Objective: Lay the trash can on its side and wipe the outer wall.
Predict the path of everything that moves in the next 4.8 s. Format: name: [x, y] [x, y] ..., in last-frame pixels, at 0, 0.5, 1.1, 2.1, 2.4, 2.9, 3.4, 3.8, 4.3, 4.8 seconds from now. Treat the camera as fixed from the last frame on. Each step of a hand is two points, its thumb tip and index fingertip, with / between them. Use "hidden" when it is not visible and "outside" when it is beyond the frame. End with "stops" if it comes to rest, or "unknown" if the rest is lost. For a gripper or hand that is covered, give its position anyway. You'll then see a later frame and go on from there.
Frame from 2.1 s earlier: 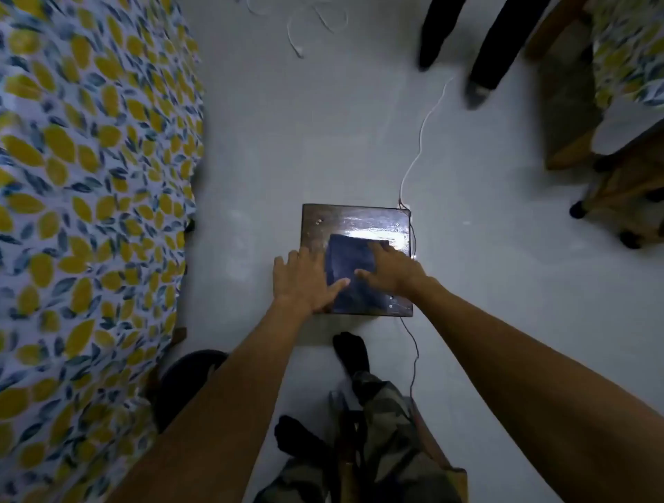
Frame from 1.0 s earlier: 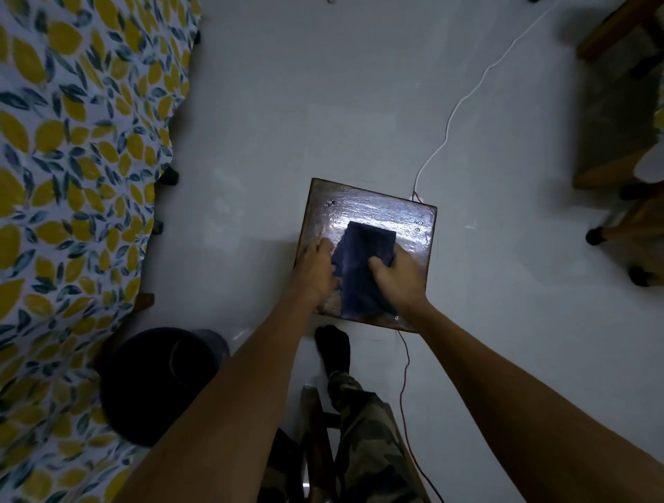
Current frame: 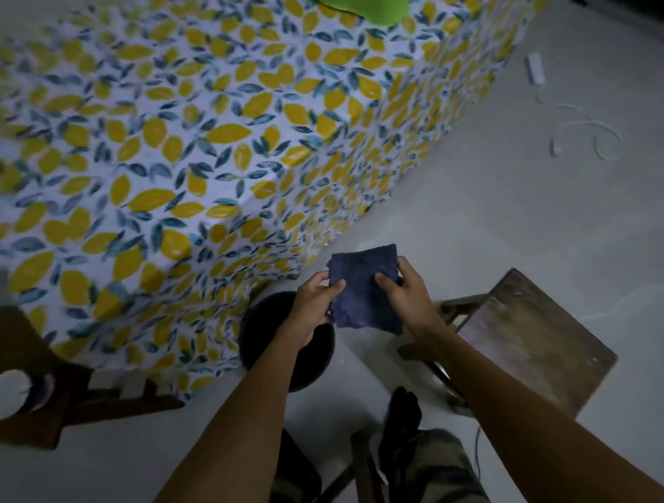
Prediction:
dark blue rag: [364, 287] [314, 305] [305, 324] [368, 313] [378, 310] [379, 315] [381, 322] [377, 322] [367, 328] [353, 326]
black plastic trash can: [285, 338] [285, 338] [285, 338] [287, 338] [285, 339] [278, 338] [325, 343] [322, 344] [316, 342] [317, 338]
left hand: [342, 283]/[341, 280] [298, 303]/[298, 298] [287, 317]/[285, 308] [339, 326]/[319, 315] [343, 338]/[321, 310] [321, 330]/[309, 305] [300, 345]/[295, 317] [287, 342]/[293, 319] [295, 354]/[288, 324] [300, 369]/[295, 317]
right hand: [378, 278]/[378, 275] [326, 292]/[326, 289] [311, 315]/[316, 305] [372, 305]/[372, 294] [382, 303]/[382, 292] [384, 307]/[383, 297] [385, 314]/[387, 305] [380, 314]/[380, 305] [371, 321]/[370, 313] [356, 326]/[352, 312]

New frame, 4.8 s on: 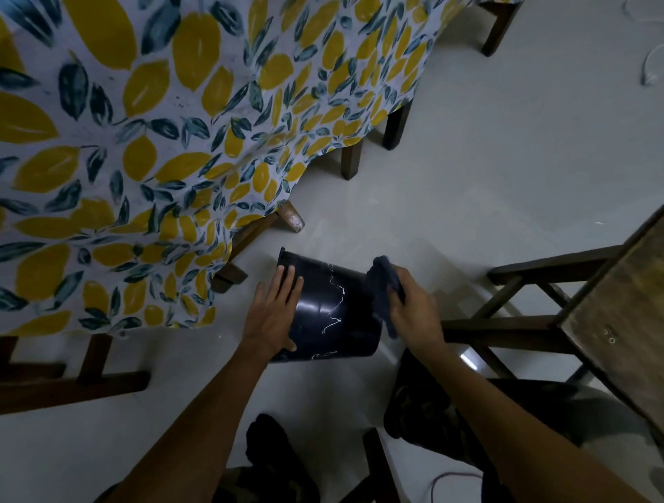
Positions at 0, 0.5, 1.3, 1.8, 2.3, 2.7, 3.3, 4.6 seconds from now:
dark blue rag: [384, 290] [343, 311] [346, 306] [347, 294] [348, 281] [324, 277] [326, 297] [333, 275]
left hand: [299, 350]/[294, 276] [298, 348]/[295, 272] [299, 354]/[294, 277] [298, 357]/[294, 281] [300, 361]/[294, 286] [300, 363]/[293, 288] [297, 352]/[291, 281] [313, 349]/[295, 280]
right hand: [389, 290]/[382, 269] [315, 345]/[321, 316] [323, 336]/[328, 308] [327, 311]/[330, 289] [332, 271]/[332, 265] [313, 279]/[313, 266] [309, 331]/[306, 298] [326, 283]/[326, 269]

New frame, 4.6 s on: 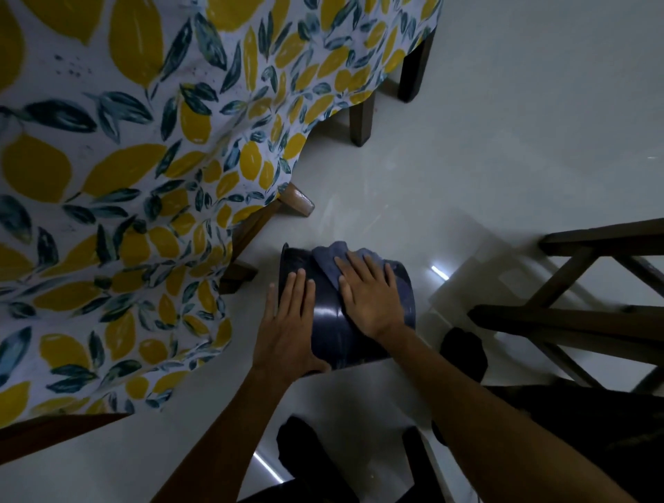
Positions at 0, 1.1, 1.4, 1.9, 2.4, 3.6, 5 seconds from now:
dark blue rag: [353, 270] [354, 327] [361, 322] [344, 322] [324, 299] [363, 326] [345, 300]
black plastic trash can: [343, 309] [340, 326] [340, 331] [333, 344] [331, 345] [342, 349] [341, 354]
left hand: [338, 363]/[308, 282] [324, 298]/[298, 258] [327, 310]/[304, 283] [338, 361]/[296, 303] [333, 354]/[301, 308] [344, 390]/[307, 318] [347, 396]/[308, 317]
right hand: [345, 282]/[343, 262] [339, 350]/[346, 316] [344, 334]/[355, 308] [328, 354]/[332, 320] [315, 323]/[316, 299] [335, 341]/[339, 322] [352, 304]/[347, 291]

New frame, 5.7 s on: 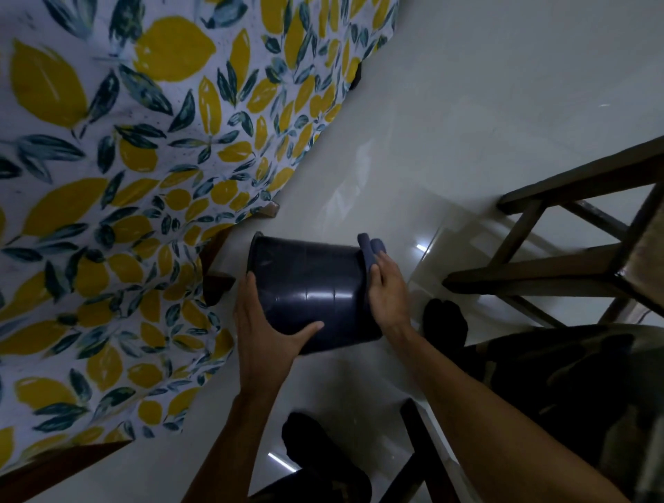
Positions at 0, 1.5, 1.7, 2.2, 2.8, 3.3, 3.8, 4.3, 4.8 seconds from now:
dark blue rag: [371, 257] [350, 272] [353, 282] [344, 271] [338, 274] [358, 262] [366, 280] [359, 256] [355, 268]
black plastic trash can: [313, 292] [317, 325] [319, 322] [320, 326] [324, 314] [319, 297] [320, 291] [319, 299] [324, 302]
left hand: [323, 325]/[251, 275] [338, 355]/[279, 295] [336, 355]/[279, 296] [340, 354]/[280, 297] [338, 334]/[294, 271] [331, 331]/[294, 271] [334, 330]/[288, 287] [336, 340]/[284, 274] [340, 353]/[284, 288]
right hand: [376, 268]/[377, 256] [343, 271]/[346, 266] [341, 302]/[344, 283] [335, 269]/[334, 266] [331, 292]/[329, 271] [359, 271]/[356, 256] [362, 317]/[365, 289] [345, 265]/[356, 252] [345, 288]/[348, 267]

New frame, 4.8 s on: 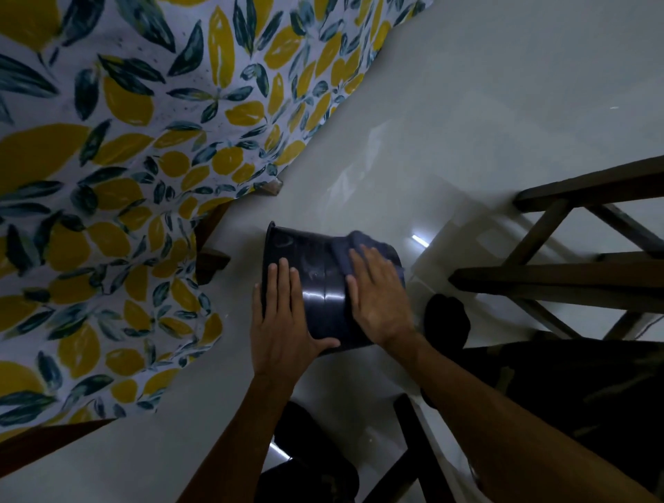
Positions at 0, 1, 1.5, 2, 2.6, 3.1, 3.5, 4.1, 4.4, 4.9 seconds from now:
dark blue rag: [364, 256] [349, 246] [320, 267] [400, 263] [393, 248] [398, 282] [327, 275] [368, 270] [353, 250] [322, 268]
black plastic trash can: [329, 290] [330, 295] [334, 292] [339, 300] [328, 274] [328, 293] [328, 295] [327, 297] [323, 302] [329, 306]
left hand: [343, 345]/[287, 272] [348, 350]/[284, 273] [340, 329]/[287, 271] [355, 366]/[297, 297] [339, 321]/[275, 268] [344, 346]/[285, 269] [330, 342]/[279, 269] [335, 358]/[279, 284] [336, 363]/[277, 289] [344, 373]/[286, 303]
right hand: [353, 277]/[357, 255] [340, 248]/[347, 235] [307, 296]/[304, 265] [394, 260]/[397, 257] [391, 260]/[397, 241] [393, 310]/[400, 278] [327, 317]/[324, 281] [338, 294]/[341, 266] [339, 250]/[334, 242] [315, 291]/[314, 265]

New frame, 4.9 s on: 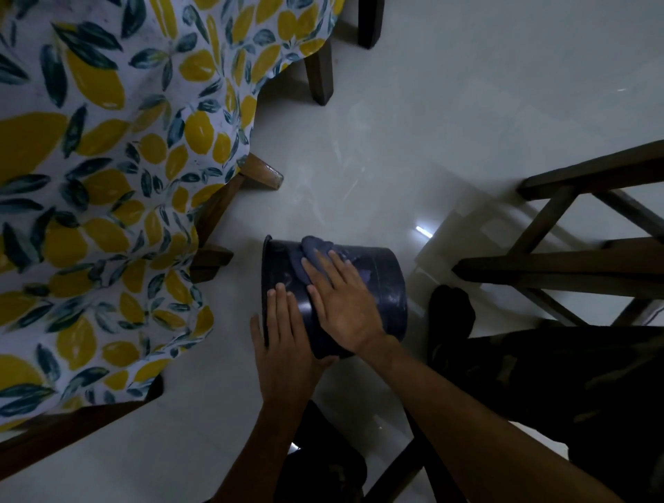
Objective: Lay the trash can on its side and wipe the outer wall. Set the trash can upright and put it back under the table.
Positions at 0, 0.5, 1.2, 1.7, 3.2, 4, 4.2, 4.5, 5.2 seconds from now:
dark blue rag: [324, 262] [343, 323] [345, 294] [370, 309] [319, 272] [306, 249] [351, 232] [379, 230] [375, 254]
black plastic trash can: [332, 301] [342, 339] [338, 342] [347, 346] [332, 287] [333, 289] [332, 290] [331, 291] [289, 260]
left hand: [348, 366]/[289, 299] [342, 352]/[294, 281] [347, 380]/[298, 296] [352, 381]/[306, 294] [324, 308]/[288, 253] [339, 339]/[281, 264] [342, 340]/[281, 263] [338, 313]/[253, 257] [308, 297]/[278, 242]
right hand: [317, 286]/[316, 260] [329, 376]/[334, 330] [349, 306]/[346, 285] [359, 328]/[360, 302] [311, 317]/[310, 273] [304, 273]/[293, 249] [356, 246]/[343, 226] [382, 240]/[370, 232] [382, 250]/[368, 246]

